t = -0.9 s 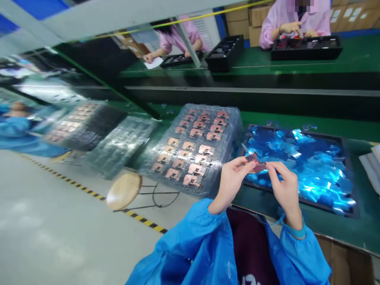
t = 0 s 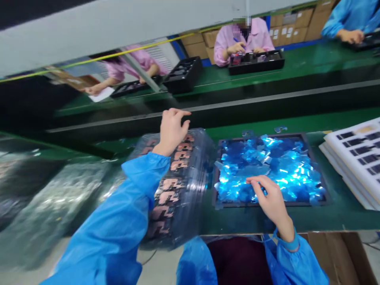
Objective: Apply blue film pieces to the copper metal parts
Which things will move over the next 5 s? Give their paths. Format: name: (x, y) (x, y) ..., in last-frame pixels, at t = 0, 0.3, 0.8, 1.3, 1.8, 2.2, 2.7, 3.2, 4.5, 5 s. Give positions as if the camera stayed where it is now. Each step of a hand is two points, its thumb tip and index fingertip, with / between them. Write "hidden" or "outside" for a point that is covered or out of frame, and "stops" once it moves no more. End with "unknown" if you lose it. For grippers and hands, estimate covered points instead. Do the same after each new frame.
copper metal part: (165, 163) (143, 158) stops
copper metal part: (281, 130) (281, 130) (276, 141) (257, 176) (245, 177) (232, 175) (229, 176) (187, 195) (151, 184) (151, 184)
left hand: (189, 121)/(193, 115) (280, 125)/(279, 124) (279, 147)/(274, 144) (258, 184)/(254, 180) (245, 183)/(242, 176) (231, 176)/(231, 170) (230, 175)/(228, 175) (180, 198)/(182, 190) (264, 128)/(266, 127) (269, 131)/(271, 127)
right hand: (253, 181)/(245, 183) (262, 183)/(253, 183) (286, 163)/(292, 154) (268, 169)/(260, 172) (252, 180)/(244, 178) (251, 193)/(242, 194) (246, 172)/(250, 160) (239, 184)/(232, 180) (259, 178)/(250, 177) (282, 174)/(276, 167)

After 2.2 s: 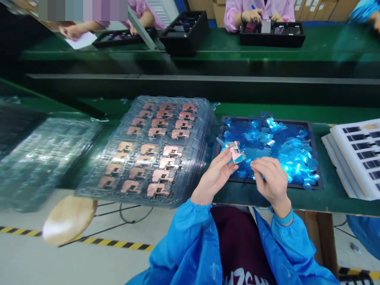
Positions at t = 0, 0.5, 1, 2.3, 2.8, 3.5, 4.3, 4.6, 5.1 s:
copper metal part: (235, 152) (232, 153) (192, 161) (148, 149) stops
copper metal part: hidden hidden hidden hidden (277, 109) (259, 163) (249, 167) (239, 163) (240, 160)
left hand: (235, 152)/(234, 147) (234, 151)/(231, 152) (186, 163)/(187, 156) (272, 112)/(273, 111) (277, 116)/(279, 112) (259, 170)/(252, 164) (251, 173)/(248, 165) (241, 164)/(238, 157) (242, 160)/(238, 158)
right hand: (254, 170)/(246, 170) (250, 151)/(255, 140) (243, 160)/(236, 155) (262, 158)/(253, 156) (285, 157)/(280, 150) (268, 158)/(261, 158) (255, 173)/(246, 170) (254, 177)/(248, 177) (264, 152)/(267, 141)

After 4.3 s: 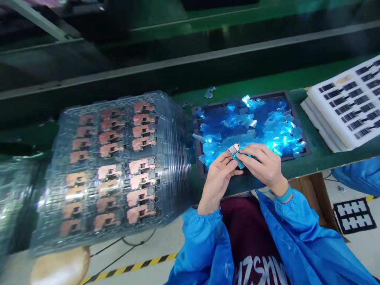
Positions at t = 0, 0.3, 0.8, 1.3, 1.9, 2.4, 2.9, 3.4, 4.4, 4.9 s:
copper metal part: (236, 154) (224, 153) (224, 150) (228, 154) (96, 196) (100, 191) (104, 187) stops
copper metal part: hidden hidden hidden hidden hidden hidden (230, 78) (239, 139) (225, 162) (216, 158)
left hand: (240, 160)/(235, 152) (226, 154)/(222, 147) (226, 150)/(222, 148) (229, 152)/(226, 153) (78, 198)/(90, 196) (152, 109)/(159, 109) (237, 86)/(234, 84) (242, 145)/(239, 145) (226, 165)/(225, 157) (214, 159)/(214, 152)
right hand: (243, 159)/(232, 160) (243, 164)/(236, 166) (248, 133)/(248, 122) (236, 146)/(239, 160) (235, 142)/(233, 152) (243, 139)/(235, 152) (257, 136)/(246, 146) (241, 139)/(241, 142) (231, 161)/(225, 162) (238, 167)/(234, 171)

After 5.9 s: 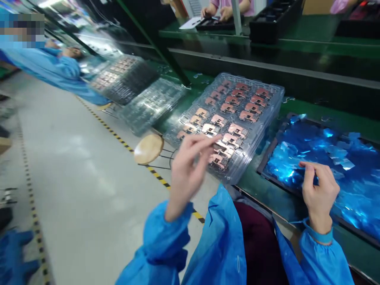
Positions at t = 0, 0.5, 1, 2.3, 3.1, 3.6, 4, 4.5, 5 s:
copper metal part: (216, 145) (207, 138) (203, 139) stops
copper metal part: hidden hidden hidden (302, 163) (291, 157) (281, 152) (291, 161) (235, 133) (209, 134)
left hand: (217, 150)/(225, 142) (212, 134)/(209, 131) unknown
right hand: (309, 167)/(300, 167) (309, 166)/(300, 166) (318, 169)/(306, 167) (322, 167)/(315, 160) (318, 176)/(314, 173) (323, 158)/(320, 149) (311, 161)/(301, 166) (310, 163)/(300, 161) (309, 162)/(299, 162)

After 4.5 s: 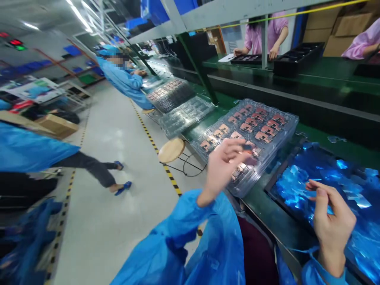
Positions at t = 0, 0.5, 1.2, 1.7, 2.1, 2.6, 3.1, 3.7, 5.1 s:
copper metal part: (249, 150) (227, 148) (204, 145) stops
copper metal part: hidden hidden (349, 141) (365, 148) (341, 198) (322, 197) (317, 191) (311, 192) (211, 137)
right hand: (316, 190)/(307, 186) (315, 188)/(306, 187) (324, 191)/(312, 185) (370, 206)/(372, 197) (345, 201)/(342, 202) (339, 204)/(331, 197) (324, 195)/(330, 195) (318, 201)/(311, 198) (307, 188)/(298, 186)

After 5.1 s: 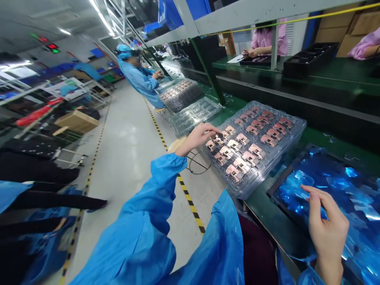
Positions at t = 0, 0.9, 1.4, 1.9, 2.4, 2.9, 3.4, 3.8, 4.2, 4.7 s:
copper metal part: hidden hidden outside outside (336, 227) (321, 215) (302, 189) (305, 195) (230, 153) (221, 159)
left hand: (218, 132)/(221, 134) outside outside outside (334, 235)/(328, 226) (318, 218)/(314, 209) (304, 190)/(298, 184) (313, 195)/(297, 194) (229, 154)/(235, 152) (224, 156)/(225, 158)
right hand: (312, 196)/(303, 192) outside outside outside (357, 238)/(339, 228) (327, 222)/(318, 217) (366, 228)/(363, 222) (316, 207)/(317, 202) (330, 216)/(328, 216) (324, 214)/(321, 214)

